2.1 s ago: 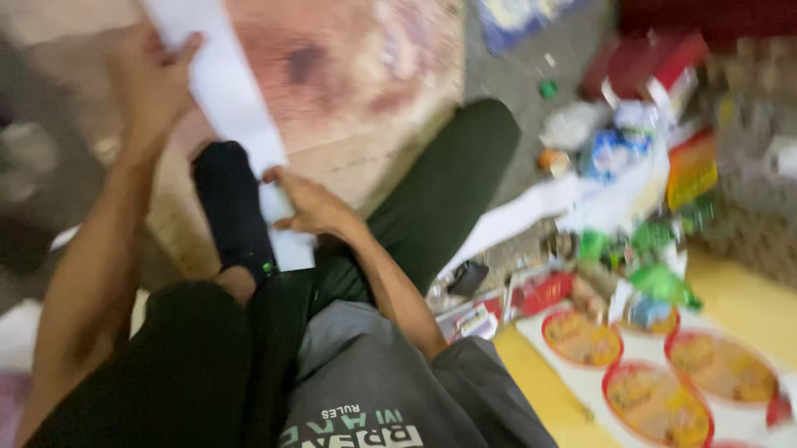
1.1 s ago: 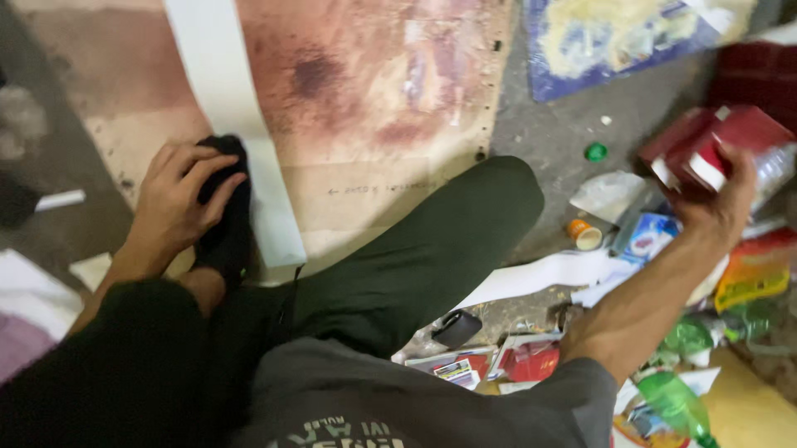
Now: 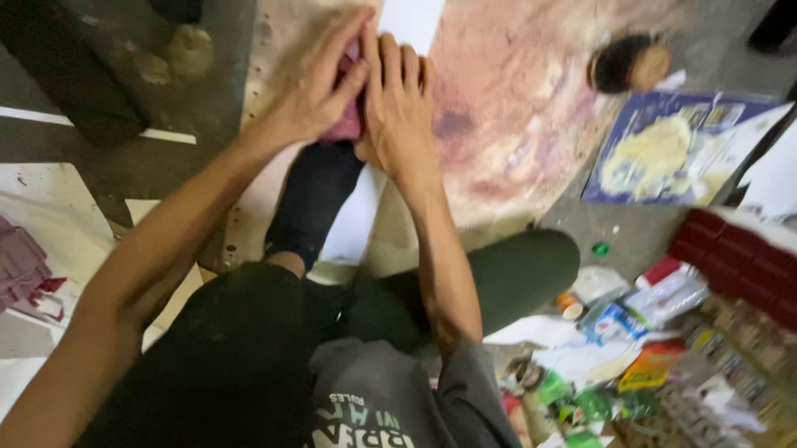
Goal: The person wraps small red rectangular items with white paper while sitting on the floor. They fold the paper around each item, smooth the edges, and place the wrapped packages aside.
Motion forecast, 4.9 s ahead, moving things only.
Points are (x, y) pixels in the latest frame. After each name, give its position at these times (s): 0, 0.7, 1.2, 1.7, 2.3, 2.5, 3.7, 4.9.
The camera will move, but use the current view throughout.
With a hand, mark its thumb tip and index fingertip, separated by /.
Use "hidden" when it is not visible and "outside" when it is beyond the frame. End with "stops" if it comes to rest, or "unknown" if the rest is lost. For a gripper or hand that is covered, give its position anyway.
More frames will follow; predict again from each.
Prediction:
thick stack of flat red cartons: (355, 93) (372, 95) (379, 100) (385, 96) (384, 110) (366, 116) (371, 117) (381, 123)
left hand: (373, 62)/(369, 3) (336, 62)/(354, 26) (343, 81)/(350, 40) (362, 45)/(364, 19) (372, 68)/(367, 51) (374, 76)/(373, 54) (364, 75)/(370, 65) (369, 76)/(370, 69)
right hand: (365, 124)/(374, 22) (363, 155)/(447, 102) (359, 148)/(443, 95) (407, 113)/(469, 60) (423, 117)/(470, 60) (350, 115)/(404, 49) (368, 133)/(418, 73) (375, 140)/(437, 110)

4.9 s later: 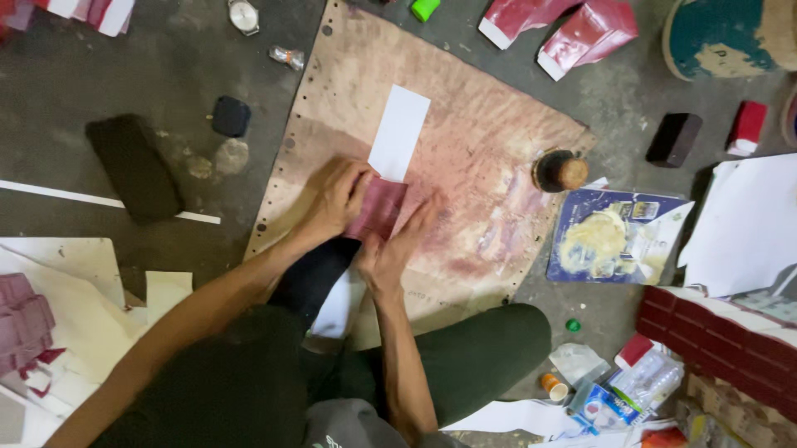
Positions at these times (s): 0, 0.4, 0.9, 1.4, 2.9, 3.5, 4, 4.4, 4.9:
thick stack of flat red cartons: (376, 209) (374, 208) (370, 190) (378, 212) (373, 213) stops
left hand: (367, 176)/(369, 171) (368, 178)/(368, 175) (373, 183)/(370, 174) (369, 179)/(369, 177) (368, 178)/(367, 176) (370, 172)/(371, 167) (371, 181)/(374, 177) (370, 181)/(375, 167) (339, 167)/(362, 162)
right hand: (371, 222)/(420, 200) (362, 219)/(398, 180) (361, 179)/(442, 155) (382, 190)/(444, 159) (396, 176)/(393, 181) (398, 155)/(396, 170) (414, 167)/(409, 161) (379, 221)/(430, 187) (335, 248)/(385, 213)

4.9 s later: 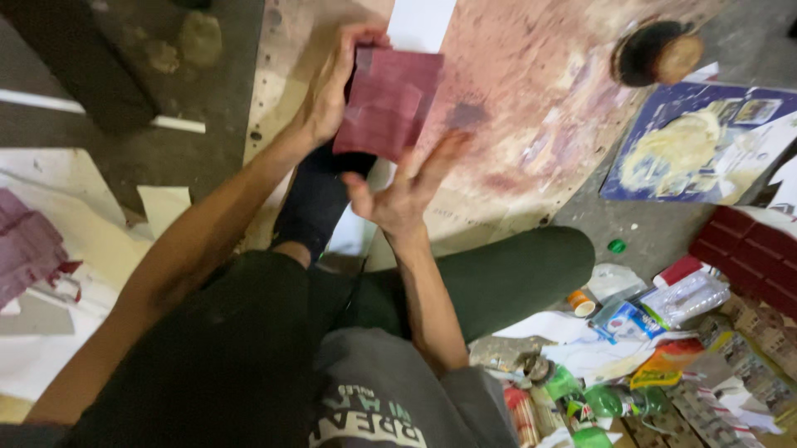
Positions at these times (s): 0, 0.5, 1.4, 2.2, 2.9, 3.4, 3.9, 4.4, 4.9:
thick stack of flat red cartons: (389, 105) (388, 102) (404, 95) (386, 108) (418, 28) outside (400, 84) stops
left hand: (343, 44)/(376, 35) (341, 72)/(372, 31) (376, 54)/(385, 35) (376, 77)/(380, 47) outside outside outside (392, 142)/(429, 108) (279, 97)/(259, 28)
right hand: (344, 160)/(407, 114) (365, 157)/(439, 120) (426, 107)/(498, 58) (368, 160)/(440, 84) (388, 82)/(444, 10) (390, 89)/(451, 4) (380, 124)/(422, 69) (388, 148)/(434, 108) (368, 155)/(394, 112)

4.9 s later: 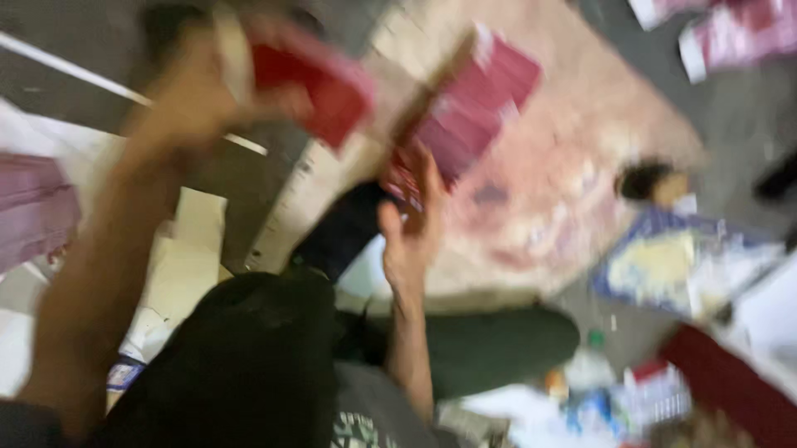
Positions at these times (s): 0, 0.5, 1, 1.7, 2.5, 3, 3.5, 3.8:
thick stack of flat red cartons: (471, 109) (471, 109) (471, 109) (471, 109) (471, 109) (471, 109) (453, 133) (451, 141)
small bunch of flat red cartons: (305, 81) (460, 229) (464, 230) (470, 234) (459, 241) (415, 258) (418, 177) (425, 185)
left hand: (357, 149)/(358, 93) (450, 236)/(445, 211) (441, 228)/(464, 215) (454, 233)/(478, 224) (364, 176)/(392, 175) (404, 203)/(430, 174) (415, 134)/(402, 85) (410, 153)/(406, 104)
right hand: (401, 211)/(434, 180) (462, 239)/(498, 233) (444, 261)/(500, 249) (473, 246)/(508, 240) (467, 267)/(486, 248) (423, 280)/(444, 257) (424, 196)/(450, 177) (414, 200)/(481, 179)

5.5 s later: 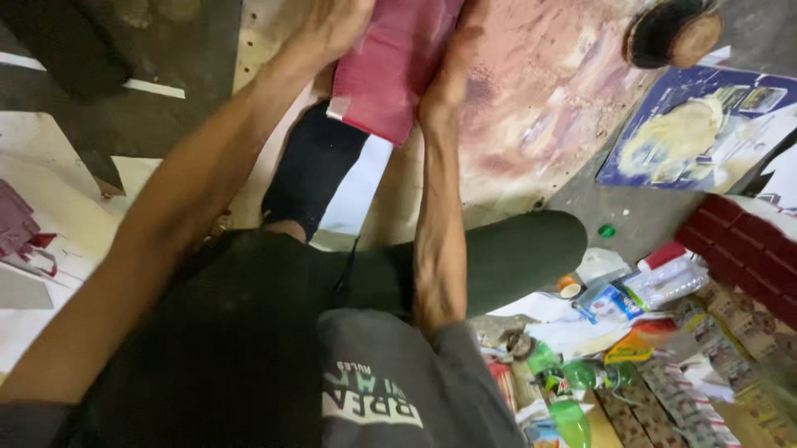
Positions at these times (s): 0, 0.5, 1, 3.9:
thick stack of flat red cartons: (392, 62) (408, 40) (407, 44) (408, 50)
right hand: (458, 68)/(508, 3) (340, 96)/(421, 28) (361, 126)/(419, 67) (451, 93)/(475, 25)

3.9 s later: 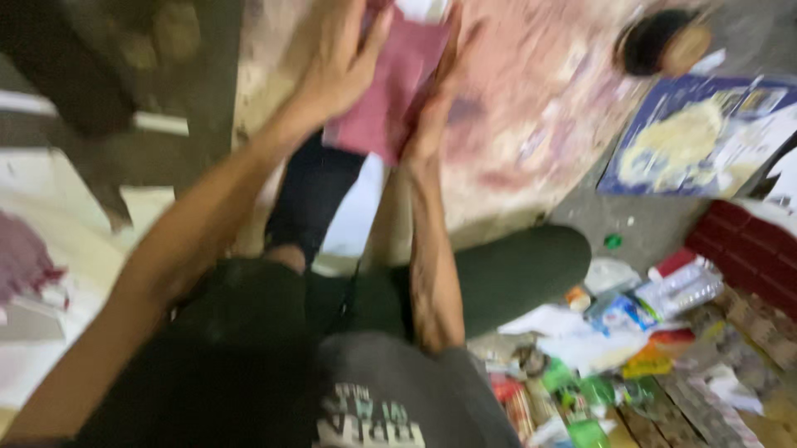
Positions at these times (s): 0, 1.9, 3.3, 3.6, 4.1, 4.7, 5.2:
thick stack of flat red cartons: (389, 85) (389, 87) (374, 91) (375, 95) (383, 90) (401, 93) (421, 91)
right hand: (441, 116)/(461, 49) (446, 93)/(480, 34) (366, 153)/(429, 43) (375, 145)/(429, 47) (380, 146)/(453, 48) (424, 122)/(454, 54) (418, 108)/(470, 48)

